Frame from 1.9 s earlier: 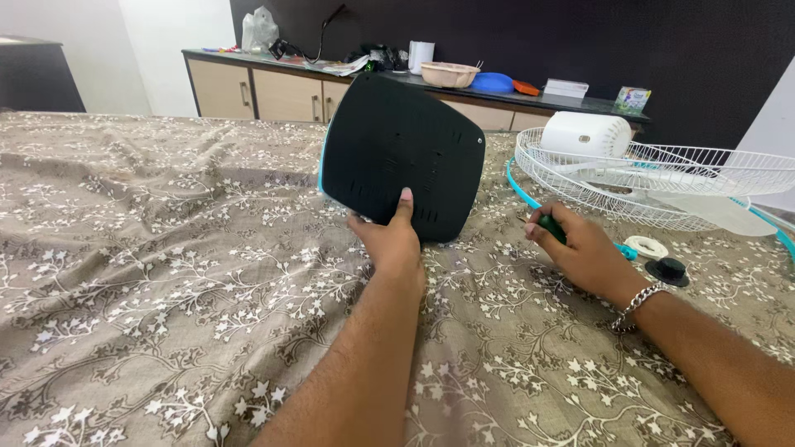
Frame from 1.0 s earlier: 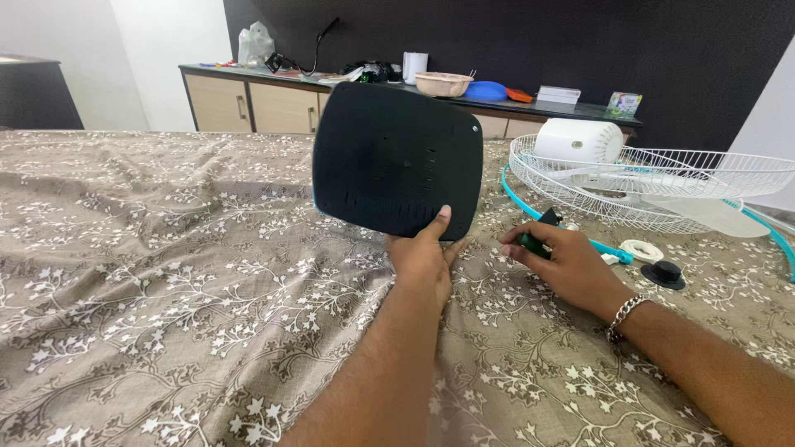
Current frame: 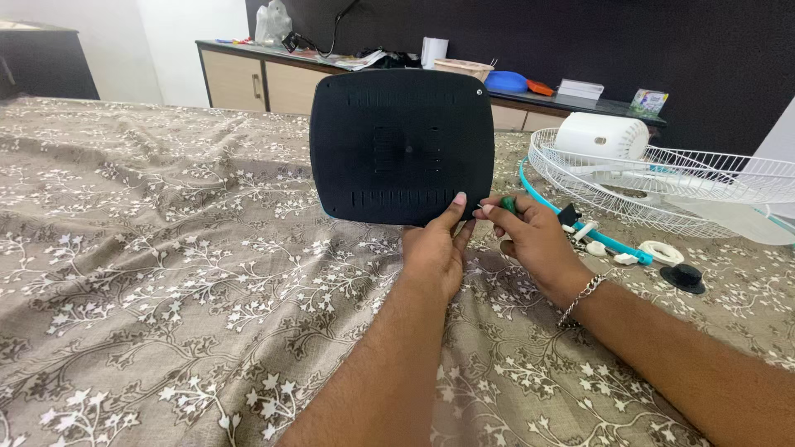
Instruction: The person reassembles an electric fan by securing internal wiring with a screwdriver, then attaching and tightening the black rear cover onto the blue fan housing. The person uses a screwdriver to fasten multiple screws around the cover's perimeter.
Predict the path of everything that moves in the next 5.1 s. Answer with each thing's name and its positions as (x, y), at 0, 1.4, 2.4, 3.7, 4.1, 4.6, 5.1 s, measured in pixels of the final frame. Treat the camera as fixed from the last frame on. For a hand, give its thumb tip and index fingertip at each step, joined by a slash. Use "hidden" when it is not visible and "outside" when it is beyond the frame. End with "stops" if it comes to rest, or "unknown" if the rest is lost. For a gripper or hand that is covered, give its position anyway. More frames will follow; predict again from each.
blue fan base with black cover: (401, 147) (412, 140) (417, 138) (413, 135) stops
green screwdriver: (508, 207) (520, 212) (520, 215) (548, 190) (535, 193) (525, 196) (517, 200)
right hand: (490, 211)/(484, 210) (483, 216)/(494, 219) (486, 216)/(490, 198) (531, 195)/(529, 185) (518, 201)/(520, 190) (508, 209)/(529, 165) (514, 208)/(513, 177)

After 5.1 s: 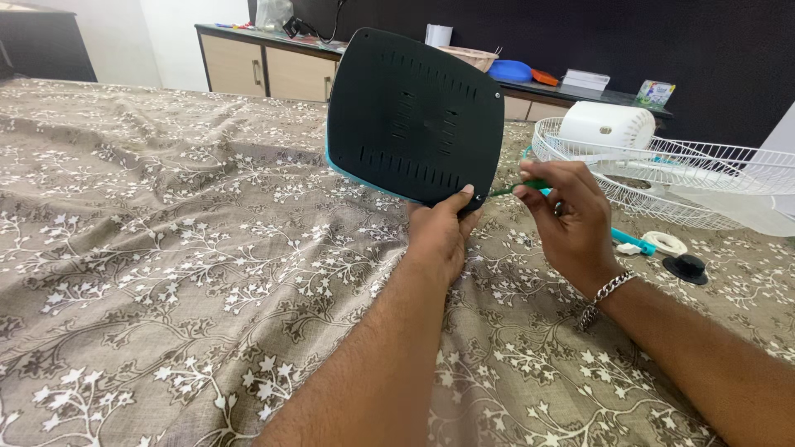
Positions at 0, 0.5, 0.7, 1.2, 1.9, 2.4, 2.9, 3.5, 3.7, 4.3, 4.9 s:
green screwdriver: (524, 186) (529, 189) (524, 188) (523, 187) (521, 182) (520, 181) (525, 181) (525, 183) (522, 184) (543, 177) (540, 180)
right hand: (521, 194)/(521, 162) (512, 195)/(522, 163) (524, 196)/(532, 150) (520, 192)/(525, 151) (515, 187)/(515, 161) (516, 189)/(515, 149) (522, 190)/(525, 153) (526, 193)/(534, 154) (508, 193)/(512, 165) (530, 177)/(547, 164) (526, 186)/(542, 168)

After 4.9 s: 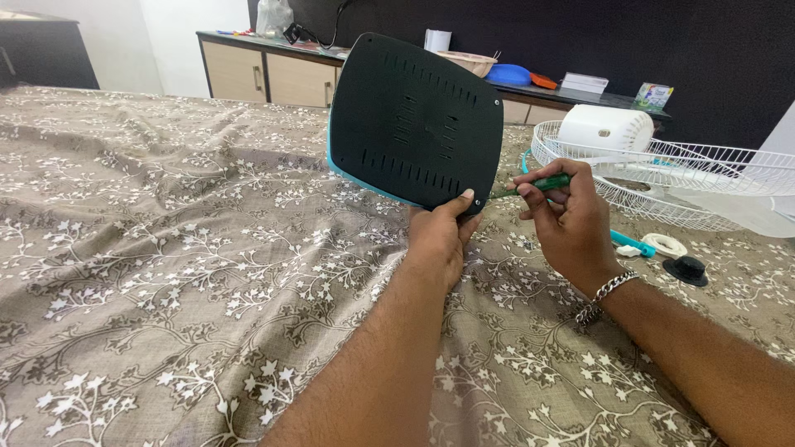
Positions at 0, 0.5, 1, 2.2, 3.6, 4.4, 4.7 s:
blue fan base with black cover: (416, 124) (417, 122) (417, 122) (418, 126) (434, 125) (445, 125) (463, 141)
green screwdriver: (538, 185) (533, 187) (533, 193) (522, 187) (527, 195) (558, 194) (553, 222)
small silver screw: (477, 201) (479, 201) (478, 204) (478, 206) (512, 183) (526, 168) (523, 194)
left hand: (470, 196)/(437, 185) (471, 197)/(437, 184) (469, 197)/(433, 183) (469, 198)/(430, 183) (464, 177)/(434, 181) (386, 163)/(386, 185) (432, 168)/(419, 183)
right hand: (524, 190)/(540, 173) (516, 195)/(529, 162) (518, 192)/(533, 183) (520, 200)/(527, 157) (508, 192)/(499, 212) (527, 197)/(533, 204) (524, 246)/(543, 248)

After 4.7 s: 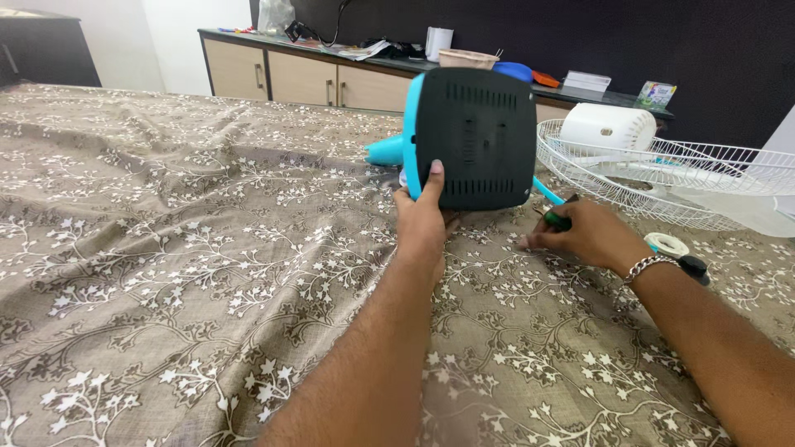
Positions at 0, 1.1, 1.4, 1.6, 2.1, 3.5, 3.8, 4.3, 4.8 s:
blue fan base with black cover: (466, 139) (461, 156) (460, 157) (466, 147) (450, 111) stops
green screwdriver: (556, 220) (549, 214) (537, 211) (527, 205) (507, 205) (488, 206) (491, 207) (492, 212) (526, 193)
small silver screw: (527, 192) (519, 199) (525, 174) (529, 156) (541, 105) (532, 88) (535, 95) stops
small silver screw: hidden hidden hidden (491, 214) (469, 202) (462, 211) stops
left hand: (435, 166)/(422, 181) (443, 175)/(415, 183) (438, 168)/(414, 181) (440, 159)/(422, 169) (416, 165)/(426, 174) (441, 173)/(442, 184) (446, 175)/(445, 183) (446, 174)/(446, 183) (441, 175)/(435, 185)
right hand: (527, 244)/(546, 247) (528, 223)/(540, 235) (506, 224)/(507, 227) (500, 217)/(493, 214) (486, 204)/(471, 206) (469, 211)/(464, 215) (468, 211)/(466, 213) (467, 220)/(467, 208) (505, 182)/(497, 194)

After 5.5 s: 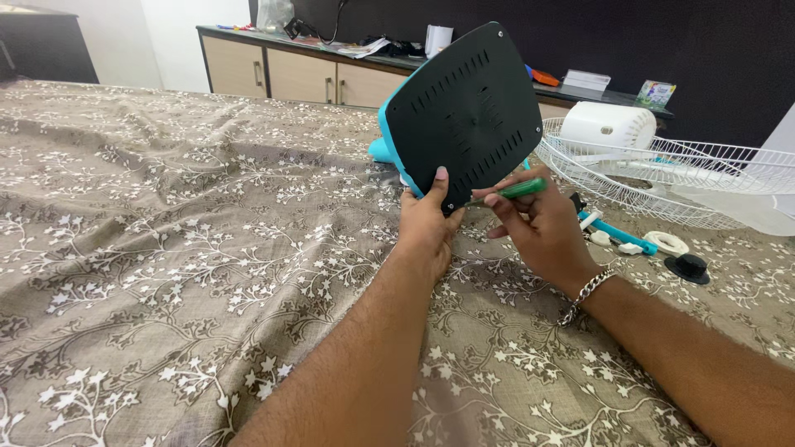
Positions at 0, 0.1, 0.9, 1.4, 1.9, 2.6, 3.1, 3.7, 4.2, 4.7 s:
green screwdriver: (512, 192) (509, 195) (501, 199) (498, 192) (496, 195) (495, 198) (492, 200) (493, 196) (492, 196) (489, 201)
right hand: (493, 202)/(500, 188) (491, 204)/(502, 193) (481, 210)/(502, 174) (490, 206)/(503, 157) (490, 206)/(491, 165) (492, 203)/(485, 170) (493, 212)/(491, 172) (486, 205)/(492, 159) (483, 206)/(484, 175) (475, 217)/(493, 194)

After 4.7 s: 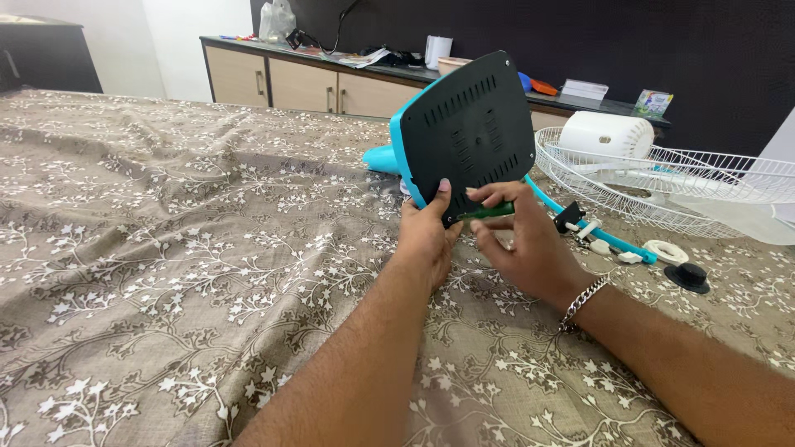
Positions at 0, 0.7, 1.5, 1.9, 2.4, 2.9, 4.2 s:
blue fan base with black cover: (461, 137) (461, 138) (458, 137) (448, 149) (448, 148) (448, 148) (463, 155)
green screwdriver: (488, 211) (494, 210) (497, 210) (499, 225) (494, 227) (491, 225) (498, 232)
small silver screw: (532, 154) (531, 158) (528, 156) (505, 173) (506, 173) (505, 172) hidden
right hand: (475, 227)/(492, 204) (486, 219)/(486, 189) (482, 223)/(501, 196) (479, 232)/(486, 223) (480, 235)/(483, 228) (482, 236)/(485, 222) (484, 230)/(495, 241)

